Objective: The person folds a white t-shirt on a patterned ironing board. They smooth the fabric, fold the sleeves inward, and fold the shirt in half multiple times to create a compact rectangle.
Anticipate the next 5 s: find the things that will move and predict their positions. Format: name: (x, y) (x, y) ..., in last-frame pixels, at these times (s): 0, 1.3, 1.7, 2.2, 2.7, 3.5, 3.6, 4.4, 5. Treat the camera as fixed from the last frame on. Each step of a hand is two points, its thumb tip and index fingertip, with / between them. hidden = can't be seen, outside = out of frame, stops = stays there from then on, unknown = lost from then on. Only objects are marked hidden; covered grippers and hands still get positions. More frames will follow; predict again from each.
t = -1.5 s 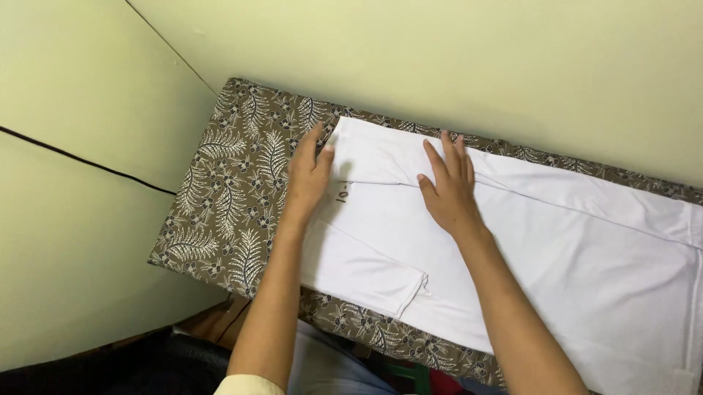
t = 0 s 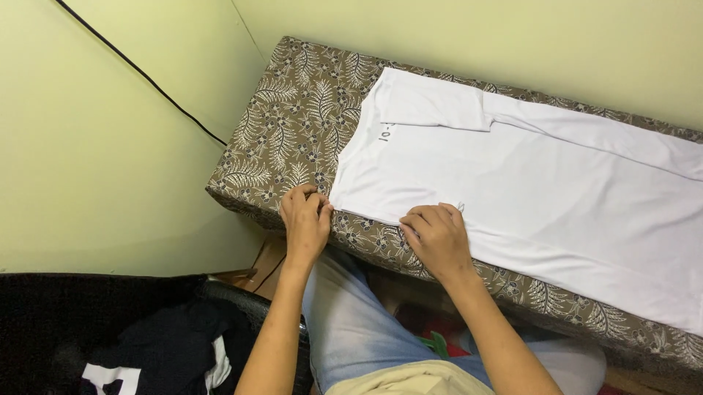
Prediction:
white t-shirt: (522, 195) (531, 191) (536, 188) (535, 195) (536, 195) (522, 196) (520, 195) (505, 187) (506, 180)
left hand: (332, 208)/(327, 208) (383, 231)/(384, 222) (390, 226)/(391, 221) (393, 220)/(394, 204) (373, 214)/(361, 187) (351, 219)/(340, 210) (348, 212)/(340, 209) (334, 207)/(324, 207) (328, 200)/(323, 199)
right hand: (402, 225)/(403, 221) (469, 257)/(469, 246) (469, 256)/(469, 253) (429, 241)/(424, 218) (413, 242)/(429, 209) (416, 241)/(428, 209) (416, 241)/(427, 209) (358, 188)/(354, 172) (358, 178)/(359, 167)

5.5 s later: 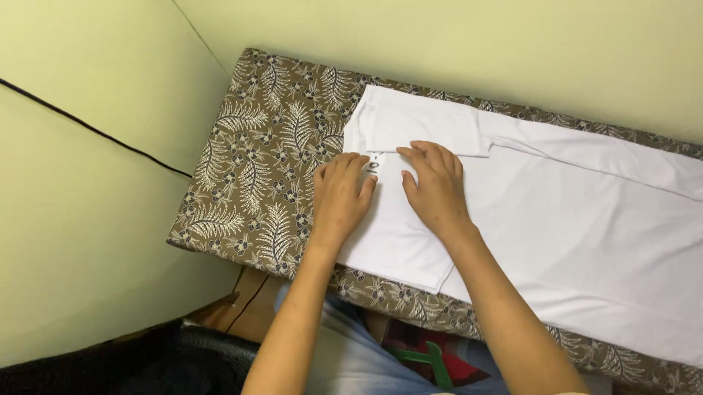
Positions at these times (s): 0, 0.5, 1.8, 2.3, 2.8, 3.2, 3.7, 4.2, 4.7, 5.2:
white t-shirt: (527, 225) (522, 213) (526, 226) (520, 229) (520, 229) (505, 221) (512, 224) (503, 225) stops
left hand: (375, 178)/(368, 160) (361, 127)/(364, 109) (369, 112)/(362, 109) (371, 158)/(366, 146) (423, 132)/(408, 108) (494, 156)/(487, 126) (484, 161)/(481, 137) stops
right hand: (406, 174)/(399, 152) (387, 147)/(385, 144) (451, 130)/(459, 113) (450, 164)/(452, 148) (451, 159)/(452, 143) (500, 165)/(503, 152) (507, 153)/(512, 151) (506, 157)/(510, 160) (516, 141)/(522, 149) (541, 177)/(554, 147)

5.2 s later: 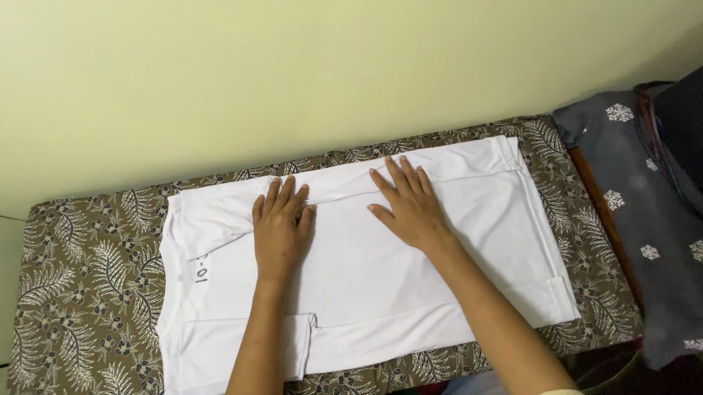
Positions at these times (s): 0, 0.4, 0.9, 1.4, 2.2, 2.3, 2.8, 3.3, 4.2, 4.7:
white t-shirt: (360, 266) (356, 266) (356, 250) (350, 247) (352, 250) (345, 250) (340, 265) (380, 261) (370, 277) (382, 285)
left hand: (314, 208)/(307, 187) (359, 190)/(354, 168) (419, 182)/(419, 160) (421, 177)/(424, 175) (408, 175)/(399, 163) (408, 174)/(394, 164) (392, 206)/(389, 176) (344, 327)/(355, 312) (337, 331)/(331, 330) (386, 357)/(384, 330)
right hand: (371, 205)/(373, 172) (440, 176)/(427, 167) (455, 166)/(478, 135) (488, 143)/(493, 141) (492, 144)/(494, 129) (458, 161)/(459, 135) (490, 227)/(480, 210) (456, 313)/(449, 292) (454, 304)/(455, 299) (414, 361)/(401, 334)

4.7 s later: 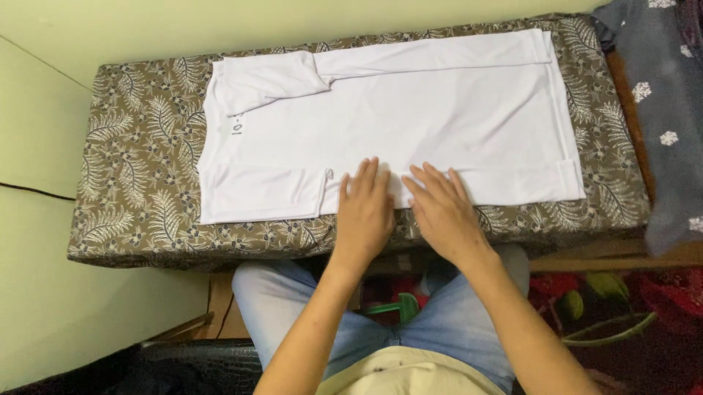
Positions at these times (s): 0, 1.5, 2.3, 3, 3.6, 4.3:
white t-shirt: (390, 129) (380, 138) (380, 147) (387, 134) (375, 143) (379, 134)
left hand: (387, 194)/(388, 171) (438, 173)/(433, 160) (464, 179)/(470, 165) (456, 168)/(439, 139) (489, 138)/(480, 107) (485, 135)/(481, 109)
right hand: (411, 198)/(403, 180) (563, 166)/(570, 151) (535, 177)/(527, 165) (520, 192)/(540, 163) (560, 121)/(579, 110) (573, 175)/(580, 160)

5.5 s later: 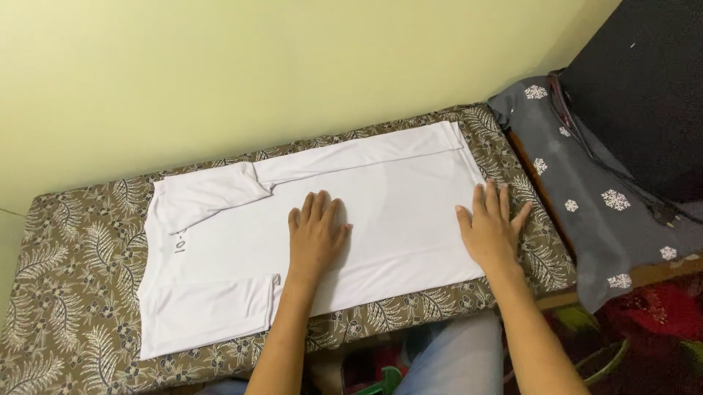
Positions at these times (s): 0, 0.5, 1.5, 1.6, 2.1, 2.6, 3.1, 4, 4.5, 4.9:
left hand: (348, 224)/(337, 201) (360, 204)/(353, 184) (351, 205)/(353, 184) (352, 207)/(352, 186) (347, 256)/(335, 227) (344, 252)/(336, 226) (356, 251)/(340, 224) (378, 262)/(368, 234) (330, 272)/(326, 271) (330, 267)/(326, 256)
right hand: (458, 207)/(479, 189) (390, 198)/(393, 173) (430, 210)/(431, 184) (440, 207)/(445, 182) (443, 203)/(453, 177) (376, 255)/(379, 222) (478, 213)/(482, 195) (449, 249)/(451, 220) (478, 240)/(477, 218) (362, 272)/(351, 252)

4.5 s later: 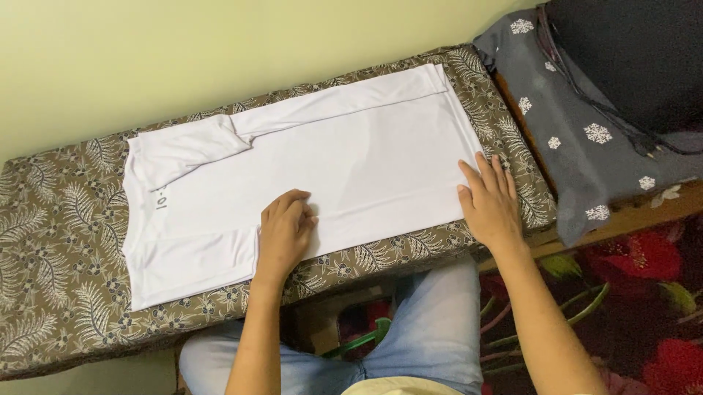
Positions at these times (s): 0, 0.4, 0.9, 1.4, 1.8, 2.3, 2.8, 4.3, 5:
white t-shirt: (305, 187) (303, 180) (302, 177) (304, 179) (300, 178) (297, 175) (304, 182) (299, 198) (297, 194)
left hand: (316, 221)/(312, 220) (316, 216)/(312, 206) (298, 219)/(291, 202) (218, 242)/(204, 225) (202, 245)/(186, 227) (209, 232)/(184, 212) (235, 220)/(218, 212) (361, 188)/(350, 163) (358, 189)/(347, 163)
right hand: (462, 184)/(462, 164) (346, 218)/(336, 200) (329, 231)/(335, 201) (342, 233)/(341, 194) (219, 254)/(228, 218) (230, 258)/(225, 219) (337, 217)/(341, 182) (389, 189)/(399, 158) (378, 165)/(384, 135)

